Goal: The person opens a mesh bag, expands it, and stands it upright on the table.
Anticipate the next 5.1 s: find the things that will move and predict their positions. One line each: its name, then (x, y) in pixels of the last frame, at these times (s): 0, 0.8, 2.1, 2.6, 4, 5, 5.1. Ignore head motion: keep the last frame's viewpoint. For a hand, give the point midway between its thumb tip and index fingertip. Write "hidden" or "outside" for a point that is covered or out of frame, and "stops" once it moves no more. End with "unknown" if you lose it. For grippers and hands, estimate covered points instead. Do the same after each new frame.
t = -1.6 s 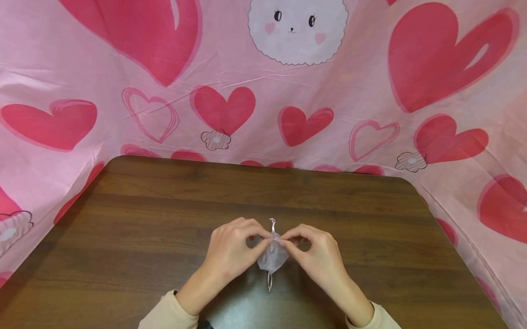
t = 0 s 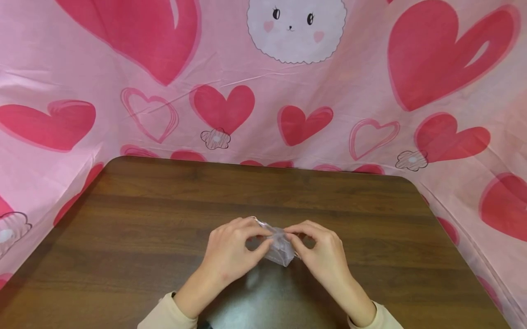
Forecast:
small sheer lilac mesh drawstring bag: (279, 248) (272, 238) (271, 241) (272, 238) (274, 232) (269, 242) (267, 239)
left hand: (272, 242) (260, 234) (260, 237) (260, 242) (260, 231) stops

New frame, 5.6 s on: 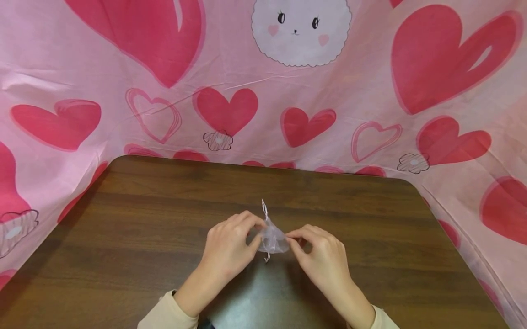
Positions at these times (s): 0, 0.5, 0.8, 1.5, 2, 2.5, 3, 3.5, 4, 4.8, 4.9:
left hand: (262, 235) (272, 241) (271, 238) (261, 236) (270, 236) (263, 230) (262, 233) (268, 238) (262, 236) (262, 241) (265, 243)

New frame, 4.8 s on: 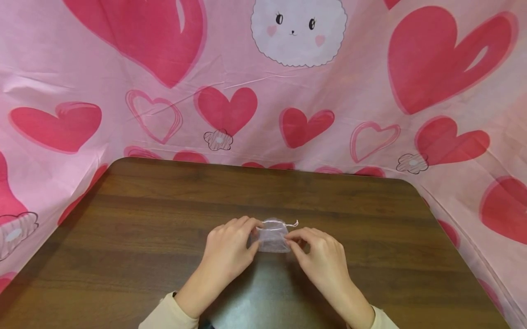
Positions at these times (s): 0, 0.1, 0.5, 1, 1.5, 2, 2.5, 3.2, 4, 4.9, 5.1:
small sheer lilac mesh drawstring bag: (272, 237) (273, 239) (273, 248) (275, 239) (269, 251) (270, 243) (269, 244) (269, 245) (274, 244) (268, 249) (267, 248)
left hand: (260, 239) (263, 240) (263, 239) (261, 236) (266, 241) (261, 237) (259, 236) (260, 234) (271, 241) (263, 236) (260, 234)

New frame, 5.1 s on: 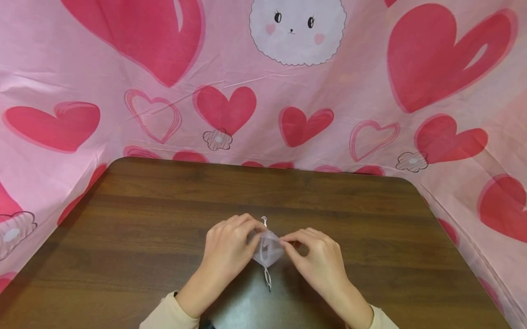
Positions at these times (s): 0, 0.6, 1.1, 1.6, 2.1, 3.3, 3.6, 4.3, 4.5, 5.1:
small sheer lilac mesh drawstring bag: (268, 249) (265, 242) (272, 243) (275, 241) (276, 244) (267, 230) (266, 224) (272, 222) (276, 218) (277, 222)
left hand: (261, 235) (258, 230) (260, 233) (265, 239) (263, 239) (252, 218) (248, 214) (251, 215) (252, 216) (254, 222)
right hand: (282, 245) (283, 239) (279, 242) (285, 239) (284, 242) (288, 232) (283, 236) (295, 229) (299, 224) (301, 225)

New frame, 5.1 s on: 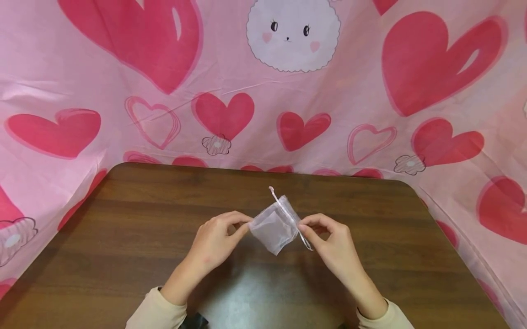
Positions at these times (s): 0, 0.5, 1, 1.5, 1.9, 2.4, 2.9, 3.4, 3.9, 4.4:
small sheer lilac mesh drawstring bag: (275, 227) (270, 241) (269, 254) (270, 256) (271, 256) (268, 258) stops
left hand: (252, 227) (246, 229) (261, 229) (266, 238) (266, 237) (265, 243) (256, 244) (263, 248) (262, 239) (255, 240)
right hand: (299, 229) (291, 238) (286, 249) (284, 244) (276, 242) (275, 247) (280, 251) (279, 246) (276, 252) (280, 251)

